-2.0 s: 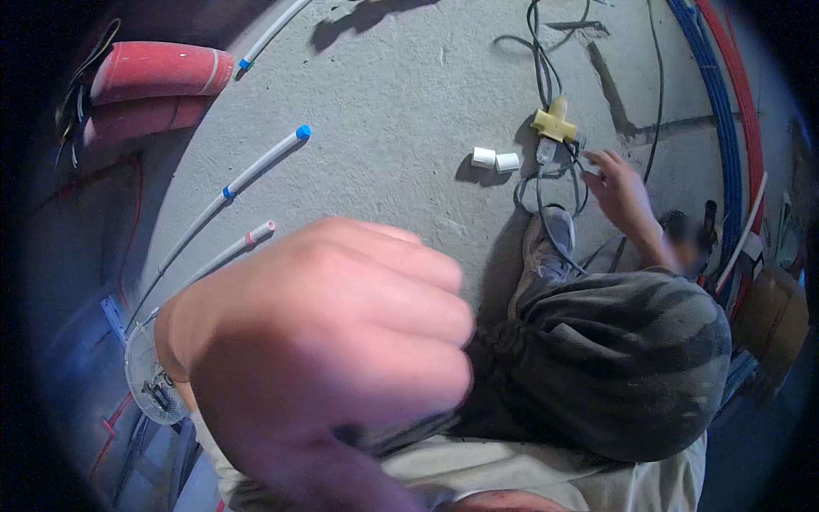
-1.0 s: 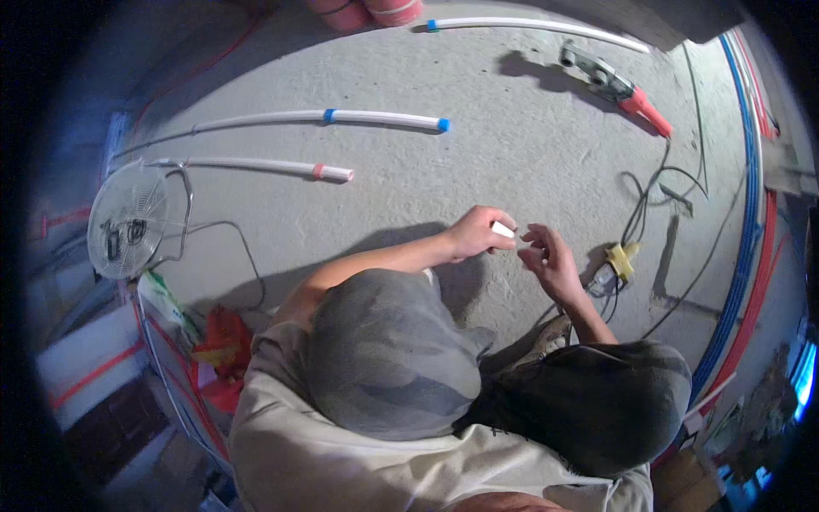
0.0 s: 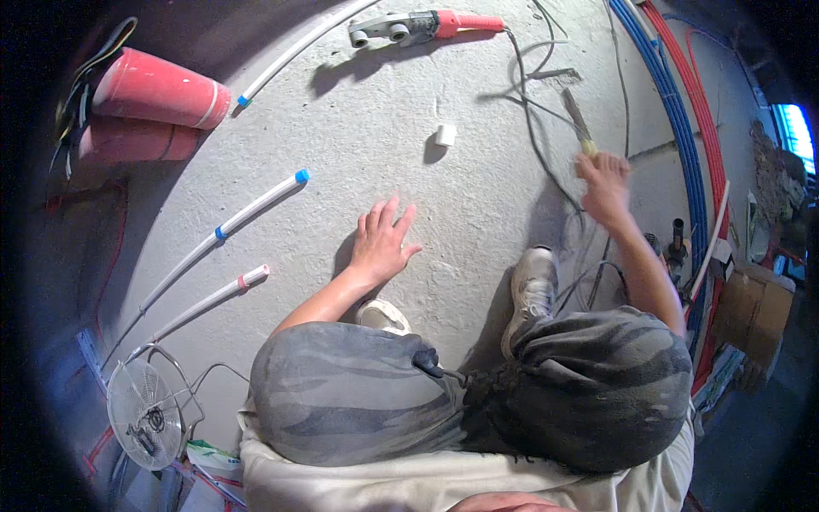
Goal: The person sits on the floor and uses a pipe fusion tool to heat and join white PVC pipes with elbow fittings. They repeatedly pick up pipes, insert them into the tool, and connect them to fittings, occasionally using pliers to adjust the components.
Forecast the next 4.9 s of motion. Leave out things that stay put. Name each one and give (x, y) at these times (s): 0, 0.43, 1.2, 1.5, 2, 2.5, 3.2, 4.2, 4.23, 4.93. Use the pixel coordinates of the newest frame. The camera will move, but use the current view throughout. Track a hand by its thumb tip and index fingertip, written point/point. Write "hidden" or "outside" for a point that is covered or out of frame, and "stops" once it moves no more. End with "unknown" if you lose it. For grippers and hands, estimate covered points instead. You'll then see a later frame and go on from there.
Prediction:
yellow extension socket with cord: (587, 159) (612, 177) (646, 206) stops
long white pipe: (311, 35) (311, 35) outside (511, 116) (461, 131) (444, 111) (439, 112) stops
left hand: (415, 247)/(411, 208) (339, 182)/(324, 153) (235, 97)/(234, 99) (353, 181)/(354, 182) (307, 188)/(299, 191) (333, 171)/(320, 166) (304, 186)/(302, 167) (284, 160)/(280, 146) (283, 158)/(280, 143) (266, 132)/(264, 115)
right hand: (594, 189)/(579, 156) (642, 192)/(638, 183) (545, 253)/(542, 244) (538, 100)/(522, 104) (643, 118)/(637, 119) (676, 274)/(594, 266) (546, 258)/(530, 256) (542, 351)/(540, 352) (541, 351)/(539, 353) (551, 407)/(547, 411)

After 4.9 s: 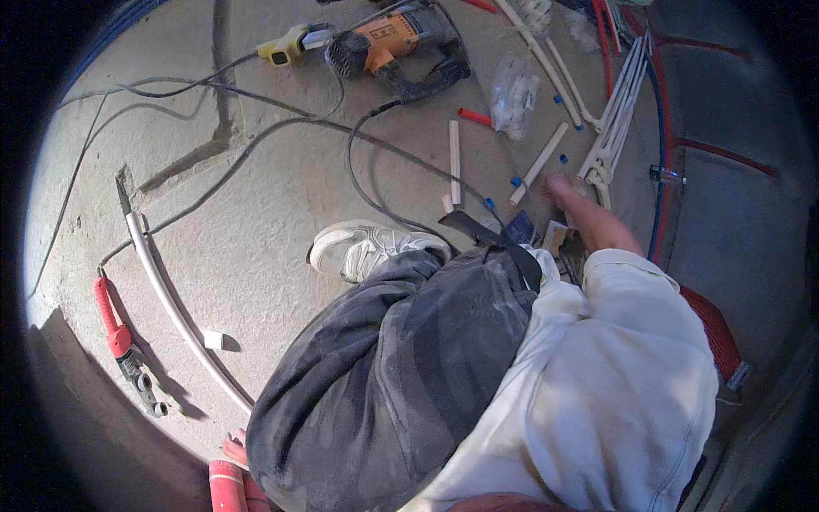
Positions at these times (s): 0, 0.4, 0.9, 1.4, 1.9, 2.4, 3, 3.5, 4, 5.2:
short white pipe: (539, 164) (508, 112) outside (293, 392) (285, 391) (291, 348) (377, 165) (450, 155) stops
long white pipe: (535, 51) (535, 51) (535, 51) (535, 51) (535, 51) (535, 51) (535, 51) (535, 51) outside (108, 187)
left hand: (235, 430)/(224, 433) (249, 415)/(234, 414) (271, 391)/(258, 393) (302, 388)/(300, 390) (319, 398)/(321, 403) (324, 368)/(325, 376) (298, 388)/(304, 400) (191, 416)/(195, 429) (220, 405)/(206, 405) (262, 366)/(240, 362)
right hand: (537, 172)/(540, 175) (549, 153)/(547, 158) outside/(410, 1) (301, 337)/(291, 332) (265, 262)/(257, 257) (295, 280)/(289, 281) (424, 171)/(424, 157) (541, 108)/(548, 100) (551, 84)/(563, 80) (143, 381)/(163, 370)

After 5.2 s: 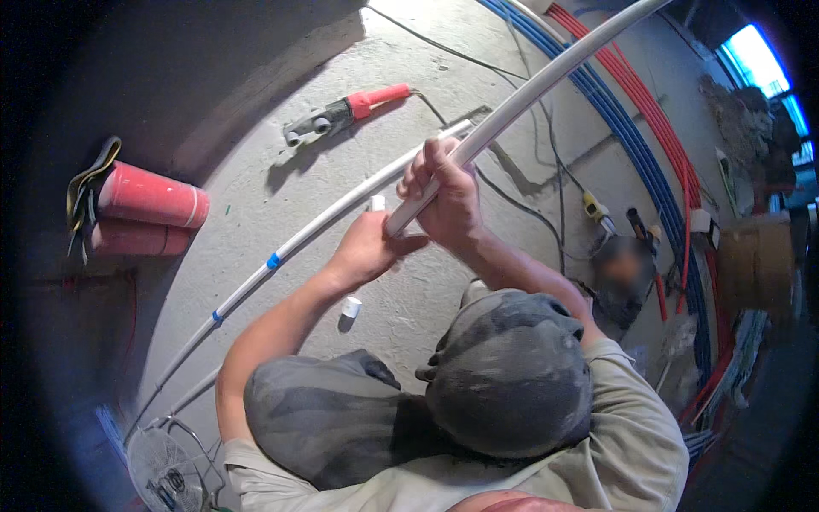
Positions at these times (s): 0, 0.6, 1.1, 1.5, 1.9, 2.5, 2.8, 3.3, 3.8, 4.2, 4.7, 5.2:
long white pipe: (512, 109) (400, 277) (370, 219) (421, 243) (463, 204) (470, 194) (423, 200) (134, 350) (232, 369) (232, 350) stops
pipe fusion tool with red handle: (342, 113) (342, 113) (342, 113) (342, 113) (342, 113) (342, 113) (342, 113) (342, 113) (342, 113) (349, 111) (380, 210) (286, 233)
left hand: (426, 251)/(406, 231) (222, 409)/(217, 416) (235, 304)/(230, 325) (317, 345)/(314, 347) (303, 365)/(287, 371) (369, 228)/(364, 208) (426, 240)/(409, 233) (194, 306)/(208, 322) (250, 339)/(261, 349) (254, 337)/(276, 341) (395, 291)/(393, 271) (350, 263)/(343, 259)
right hand: (452, 136)/(448, 157) (586, 125)/(587, 135) (444, 186)/(414, 142) (445, 228)/(443, 223) (484, 183)/(481, 181) (509, 181)/(500, 176) (507, 154)/(486, 145) (453, 226)/(417, 251) (394, 122)/(385, 96) (384, 114)/(383, 103) (424, 253)/(422, 230) (483, 294)/(473, 270)

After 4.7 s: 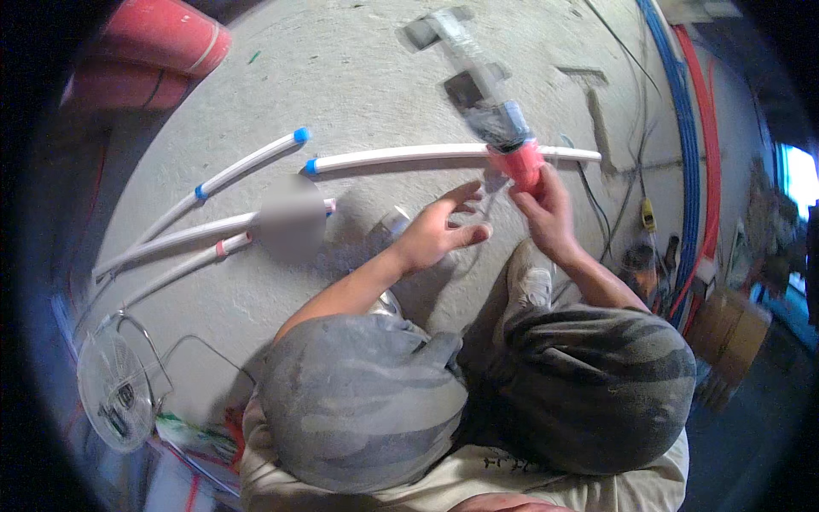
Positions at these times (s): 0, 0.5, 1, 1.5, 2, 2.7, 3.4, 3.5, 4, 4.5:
long white pipe: (454, 151) (454, 151) (464, 201) (464, 123) (464, 123) (464, 123) (464, 123) (464, 123) (456, 115) (473, 91)
pipe fusion tool with red handle: (499, 125) (405, 112) (408, 238) (439, 232) (483, 250) (457, 236) (448, 250) stops
blue pipe end cap: (311, 166) (311, 166) (318, 204) (312, 135) (312, 135) (312, 135) (312, 135) (312, 135) (320, 123) (338, 124)
left hand: (482, 224)/(477, 196) (460, 176)/(452, 166) (440, 276)/(436, 277) (466, 281)/(459, 283) (489, 288)/(477, 298) (478, 286)/(471, 280) (399, 290)/(395, 301) (340, 279)/(335, 285) (378, 234)/(377, 224) (299, 221)/(298, 198)
right hand: (516, 192)/(523, 166) (538, 253)/(539, 225) (508, 237)/(507, 200) (515, 197)/(517, 163) (480, 368)/(471, 359) (540, 244)/(550, 233) (476, 223)/(462, 215) (502, 157)/(486, 145) (500, 126)/(490, 106) (520, 93)/(512, 80)

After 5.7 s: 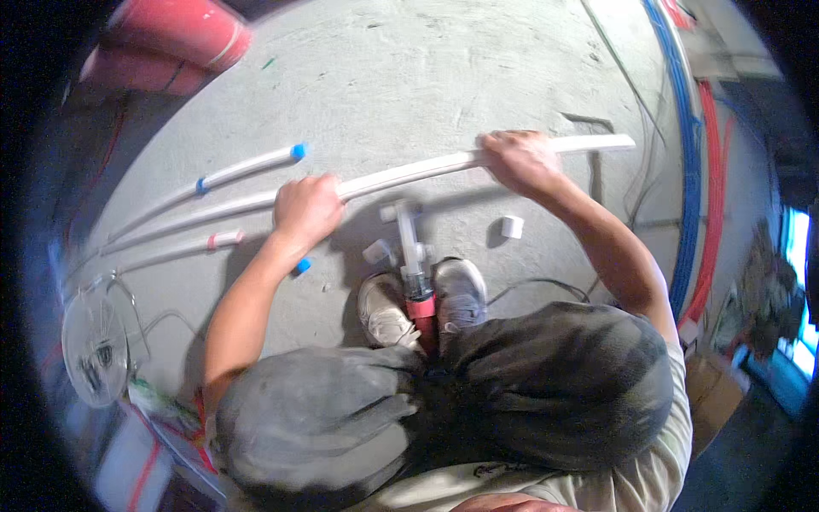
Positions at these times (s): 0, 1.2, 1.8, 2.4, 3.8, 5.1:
white pipe fitting: (376, 251) (376, 251) (376, 251) (376, 251) (390, 190) (508, 374)
long white pipe: (467, 160) (342, 133) (482, 136) (499, 155) (343, 224) (277, 194)
left hand: (346, 201)/(333, 195) (193, 212)/(190, 212) (319, 182)/(309, 186) (384, 172)/(377, 175) (393, 217)/(375, 184) (238, 164)/(253, 178)
right hand: (492, 152)/(498, 150) (505, 158)/(501, 153) (503, 128)/(503, 128) (458, 161)/(459, 146) (466, 195)/(457, 154) (565, 386)/(486, 393)

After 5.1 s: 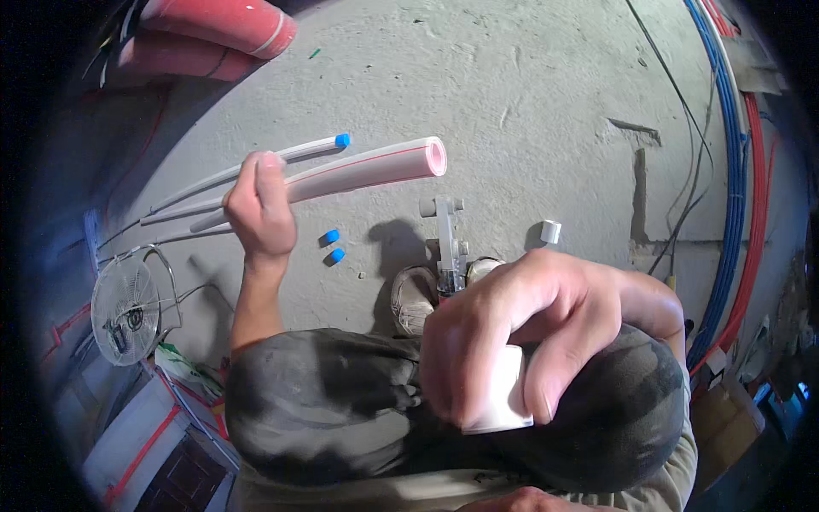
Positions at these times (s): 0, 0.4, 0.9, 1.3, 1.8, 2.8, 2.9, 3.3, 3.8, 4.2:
white pipe fitting: (499, 389) (501, 270) (499, 227) (498, 211) (494, 218) (493, 215) (498, 240) (506, 239) (515, 274) (516, 276)
long white pipe: (301, 186) (314, 181) (324, 206) (296, 215) (302, 224) (323, 232) (320, 249) (329, 262) (332, 277) (319, 286)
left hand: (263, 157)/(280, 169) (291, 157)/(289, 171) (380, 218)/(361, 196) (326, 212)/(331, 203) (346, 235)/(340, 224) (379, 243)/(361, 235) (380, 259)/(364, 251) (382, 267)/(365, 263) (373, 279)/(359, 276) (373, 291)/(353, 288)
right hand: (549, 413)/(464, 406) (477, 226)/(487, 160) (499, 180)/(517, 179) (503, 221)/(495, 206) (499, 210)/(492, 218) (492, 232)/(489, 221) (500, 254)/(494, 242) (507, 251)/(501, 246) (518, 277)/(504, 270) (522, 279)/(506, 274)

